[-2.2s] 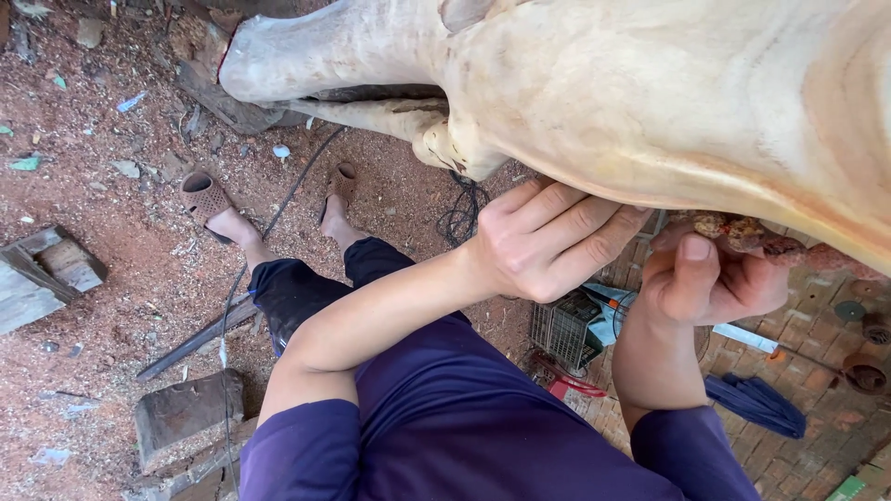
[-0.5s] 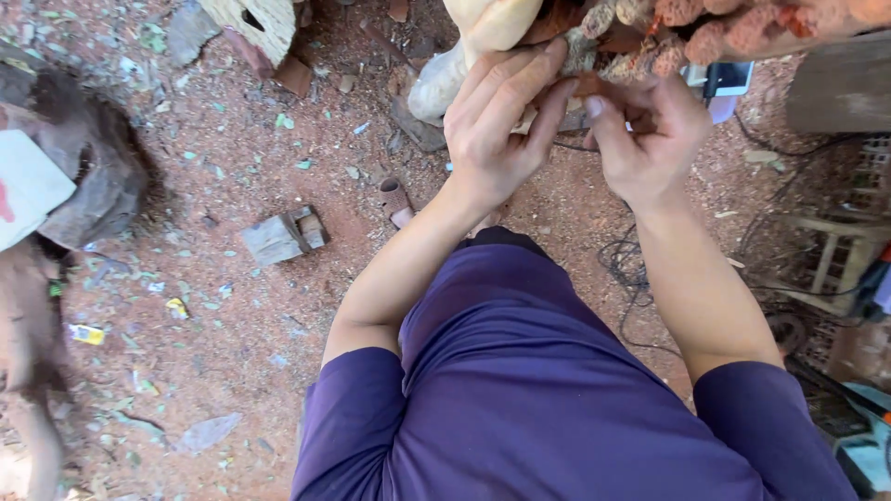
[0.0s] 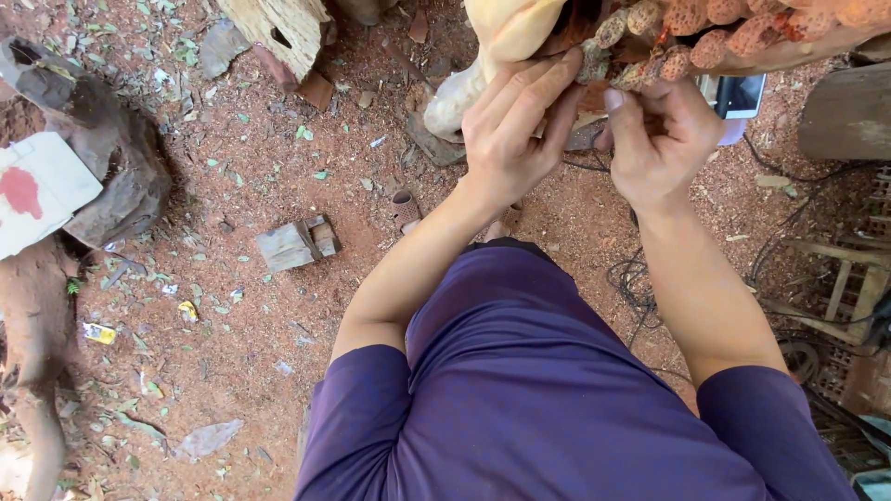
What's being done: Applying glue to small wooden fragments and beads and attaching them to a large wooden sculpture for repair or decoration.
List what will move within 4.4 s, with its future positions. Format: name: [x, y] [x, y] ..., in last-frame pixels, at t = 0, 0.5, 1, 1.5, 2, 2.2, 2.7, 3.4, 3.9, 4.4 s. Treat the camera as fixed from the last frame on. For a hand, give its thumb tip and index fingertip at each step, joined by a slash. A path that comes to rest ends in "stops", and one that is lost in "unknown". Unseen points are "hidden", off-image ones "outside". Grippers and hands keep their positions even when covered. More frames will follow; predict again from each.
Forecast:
left hand: [576, 84]/[573, 60] [583, 87]/[579, 60] [575, 91]/[562, 65] [522, 110]/[510, 104] [529, 107]/[518, 103] [528, 101]/[521, 96] [571, 89]/[567, 63] [562, 92]/[562, 69] [555, 94]/[551, 65] [547, 98]/[540, 69]
right hand: [614, 95]/[632, 106] [636, 97]/[650, 94] [744, 86]/[787, 51] [715, 79]/outside [692, 90]/[766, 18] [621, 136]/[625, 121] [564, 100]/[567, 101] [586, 102]/[588, 82] [591, 101]/[600, 115] [589, 100]/[592, 117]

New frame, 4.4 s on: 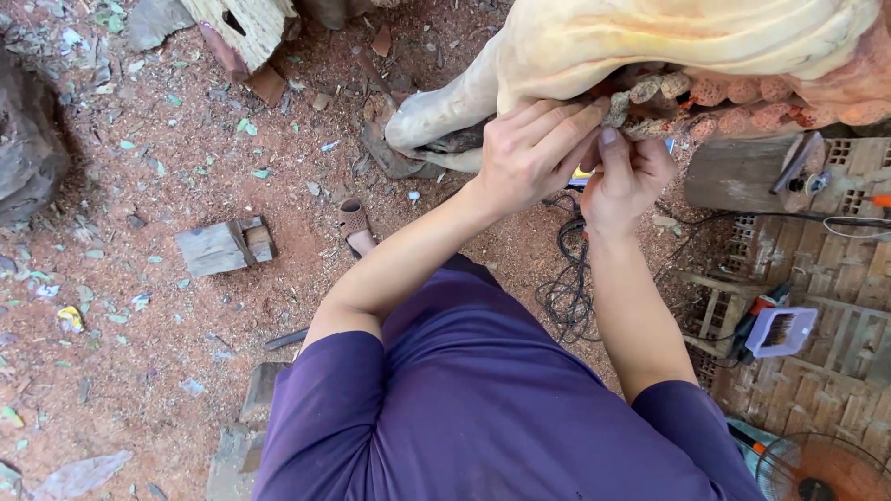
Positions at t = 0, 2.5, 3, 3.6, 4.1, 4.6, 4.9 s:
small wood sliver: hidden hidden [428, 216] [511, 252] [576, 272] [628, 223] [688, 162]
right hand: [611, 135]/[612, 151] [429, 213]/[432, 215] [431, 224]/[428, 218] [510, 255]/[506, 251] [580, 276]/[579, 271] [634, 224]/[639, 222] [702, 159]/[715, 161]

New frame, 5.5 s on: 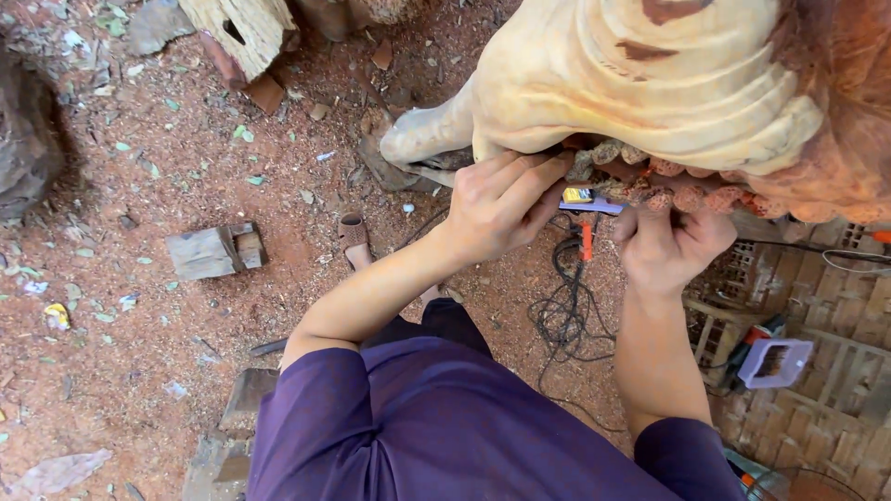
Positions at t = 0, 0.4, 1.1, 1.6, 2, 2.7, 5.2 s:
small wood sliver: hidden hidden hidden hidden hidden [553, 289] [448, 221]
left hand: [555, 181]/[561, 161] [551, 184]/[556, 161] [546, 175]/[553, 164] [545, 176]/[554, 165] [549, 173]/[556, 164] [571, 188]/[578, 180] outside
right hand: [653, 204]/[659, 209] [645, 199]/[686, 157] [630, 199]/[640, 166] [626, 198]/[634, 170] [581, 245]/[588, 203] [550, 296]/[557, 295] [450, 222]/[450, 220]

